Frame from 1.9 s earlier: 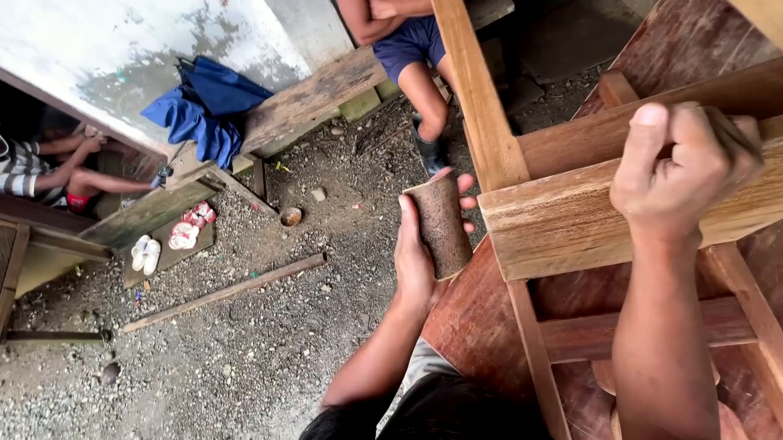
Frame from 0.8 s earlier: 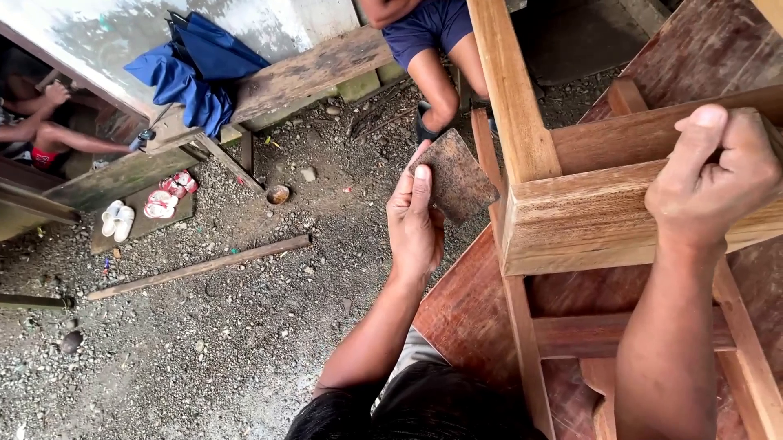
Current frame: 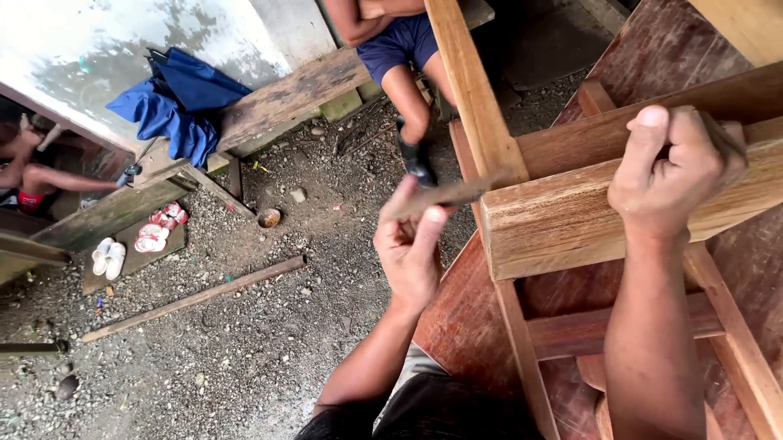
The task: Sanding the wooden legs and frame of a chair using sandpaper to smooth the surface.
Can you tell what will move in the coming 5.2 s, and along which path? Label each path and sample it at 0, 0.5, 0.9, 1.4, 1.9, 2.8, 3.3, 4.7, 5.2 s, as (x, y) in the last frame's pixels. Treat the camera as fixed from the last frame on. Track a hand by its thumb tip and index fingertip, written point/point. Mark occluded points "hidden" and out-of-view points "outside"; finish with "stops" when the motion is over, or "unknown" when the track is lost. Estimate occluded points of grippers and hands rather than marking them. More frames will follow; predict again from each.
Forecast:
worn brown sandpaper piece: (448, 194) (476, 209) (496, 271) (494, 271) (497, 271) (493, 246) (481, 296) (490, 246) (481, 249)
left hand: (438, 216)/(412, 181) (465, 235)/(468, 207) (505, 263)/(476, 216) (500, 264)/(480, 216) (501, 259)/(477, 217) (490, 240)/(471, 193) (495, 291)/(460, 238) (497, 252)/(481, 194) (503, 251)/(484, 195)
right hand: (658, 110)/(634, 136) (653, 112)/(640, 149) (655, 113)/(640, 155) (652, 116)/(635, 153) (650, 119)/(637, 158) (648, 120)/(642, 164) (654, 116)/(638, 158) (644, 113)/(633, 154) (642, 115)/(637, 158)

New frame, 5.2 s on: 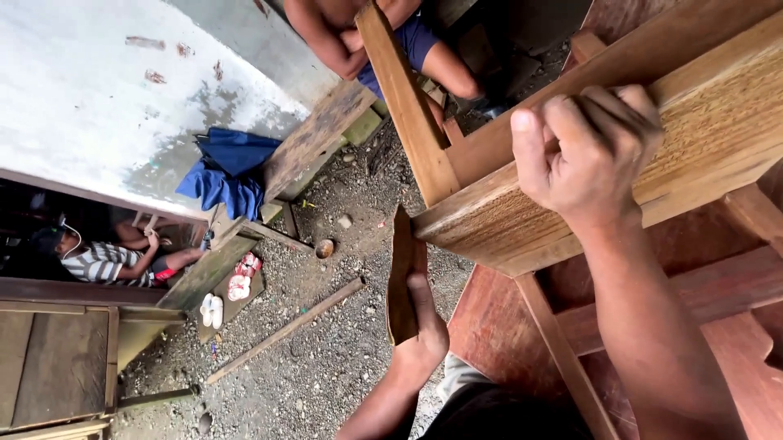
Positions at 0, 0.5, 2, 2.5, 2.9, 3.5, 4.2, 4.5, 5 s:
worn brown sandpaper piece: (401, 276) (419, 288) (412, 288) (415, 286) (418, 263) (408, 266) (397, 256) (411, 256) (475, 287)
left hand: (416, 276)/(402, 221) (430, 283)/(403, 233) (428, 283)/(403, 227) (427, 285)/(391, 234) (425, 274)/(395, 224) (413, 247)/(393, 200) (399, 271)/(418, 233) (407, 291)/(410, 236) (483, 327)/(417, 255)
right hand: (523, 107)/(547, 145) (519, 107)/(543, 144) (522, 118)/(544, 151) (526, 121)/(555, 159) (535, 122)/(564, 161) (570, 113)/(588, 157) (577, 119)/(575, 141) (572, 126)/(569, 141) (565, 126)/(570, 151)

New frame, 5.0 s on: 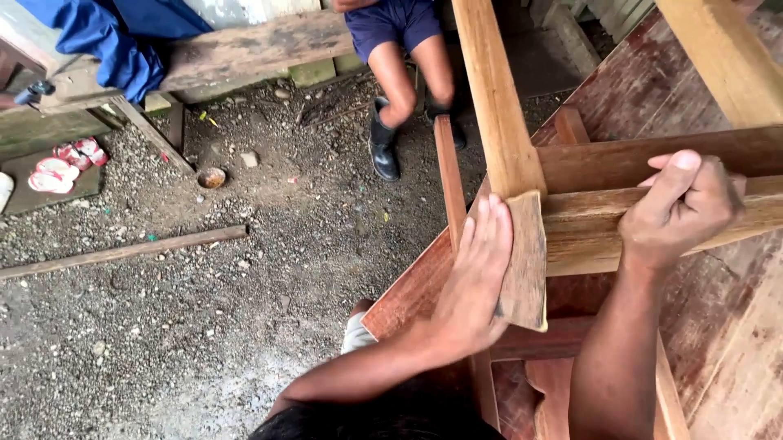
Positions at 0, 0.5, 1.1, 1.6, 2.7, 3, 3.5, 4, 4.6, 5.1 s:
worn brown sandpaper piece: (525, 260) (527, 218) (479, 300) (635, 357) (497, 384) (495, 387) (475, 377) (489, 375) outside outside
left hand: (492, 300)/(496, 210) (466, 267)/(501, 171) (496, 321)/(494, 333) (522, 290)/(527, 285) (557, 231)/(544, 193) (555, 214)/(541, 176) (518, 190)/(504, 156) (478, 188)/(472, 161) (468, 163)/(470, 153) (457, 201)/(461, 189)
right hand: (697, 154)/(651, 178) (700, 157)/(653, 171) (475, 347)/(472, 302) (660, 391)/(638, 383) (512, 393)/(512, 398) (511, 401)/(503, 405) (490, 393)/(480, 397) (506, 394)/(488, 396) outside outside

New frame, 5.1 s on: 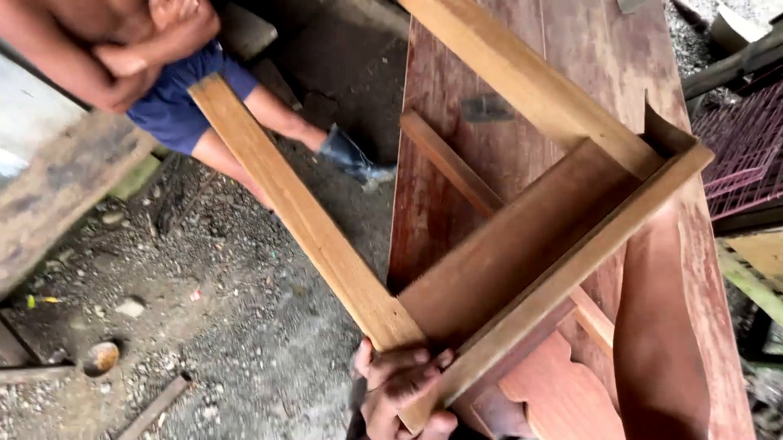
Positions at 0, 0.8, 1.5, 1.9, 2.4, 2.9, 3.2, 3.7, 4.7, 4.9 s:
worn brown sandpaper piece: (663, 132) (659, 171) (699, 152) (691, 151) (695, 150) (718, 153) (778, 183) (685, 141) (626, 219) (650, 172)
left hand: (449, 412)/(434, 374) (537, 407)/(528, 324) (638, 245)/(657, 167) (649, 242)/(665, 168) (648, 244)/(671, 173) (649, 248)/(666, 201) (647, 237)/(658, 199) outside/(511, 379) (435, 424)/(465, 354) (445, 394)/(466, 352)
right hand: outside (680, 168)/(669, 158) (699, 201)/(688, 145) (749, 212)/(684, 144) (752, 212)/(689, 141) (751, 214)/(713, 148) outside/(767, 167) (737, 211)/(667, 151) (681, 281)/(576, 215) (693, 222)/(613, 175)

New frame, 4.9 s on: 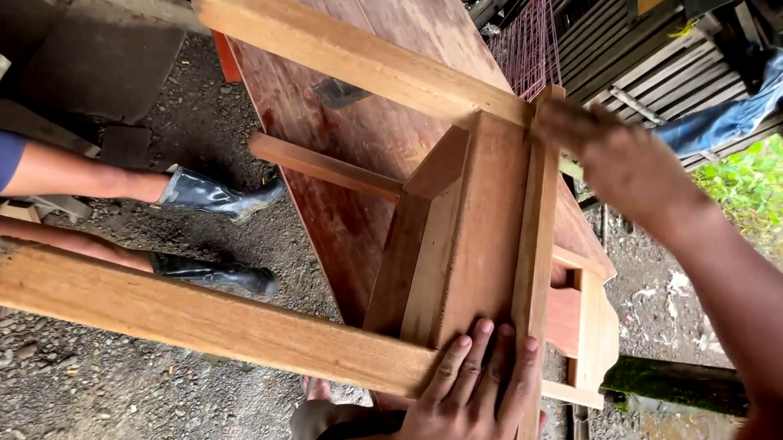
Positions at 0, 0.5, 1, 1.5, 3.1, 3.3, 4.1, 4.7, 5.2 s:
worn brown sandpaper piece: (565, 122) (564, 94) (554, 148) (593, 64) hidden (200, 187) (347, 141) stops
dark gray sandpaper with beige backing: (339, 93) (339, 93) (339, 93) (339, 93) (339, 93) (339, 93) (328, 69) (320, 52) (86, 101)
left hand: (532, 383)/(532, 338) (536, 397)/(533, 339) (543, 416)/(525, 338) (543, 415)/(528, 342) (137, 259)/(151, 270) (203, 187)/(185, 194) (332, 121)/(327, 122) (299, 76)/(301, 63) (17, 92)/outside
right hand: (608, 150)/(538, 133) (612, 132)/(539, 102) (595, 168)/(525, 162) (619, 90)/(579, 63) unknown

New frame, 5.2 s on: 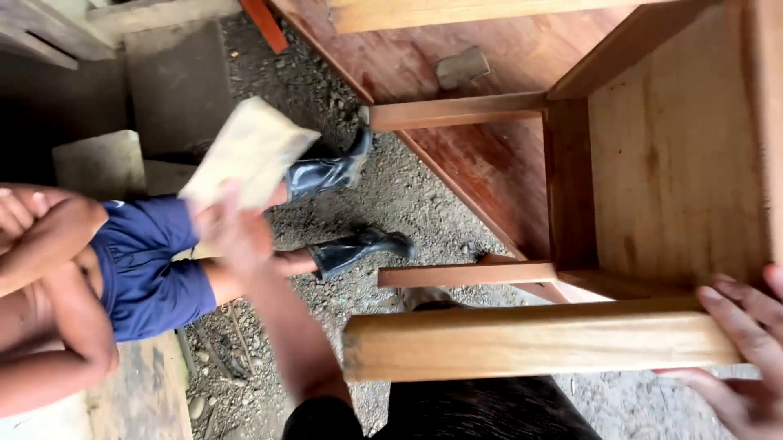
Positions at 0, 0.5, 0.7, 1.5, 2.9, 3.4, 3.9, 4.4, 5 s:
dark gray sandpaper with beige backing: (248, 159) (602, 284) (665, 295) (630, 258) outside outside outside outside outside
left hand: (233, 187)/(203, 177) (489, 297)/(471, 319) (722, 383)/(710, 335) (634, 286)/(617, 267) (485, 382)/(491, 334) (330, 227)/(368, 253) (563, 315)/(536, 384) (554, 325)/(527, 378) (556, 314)/(528, 375)

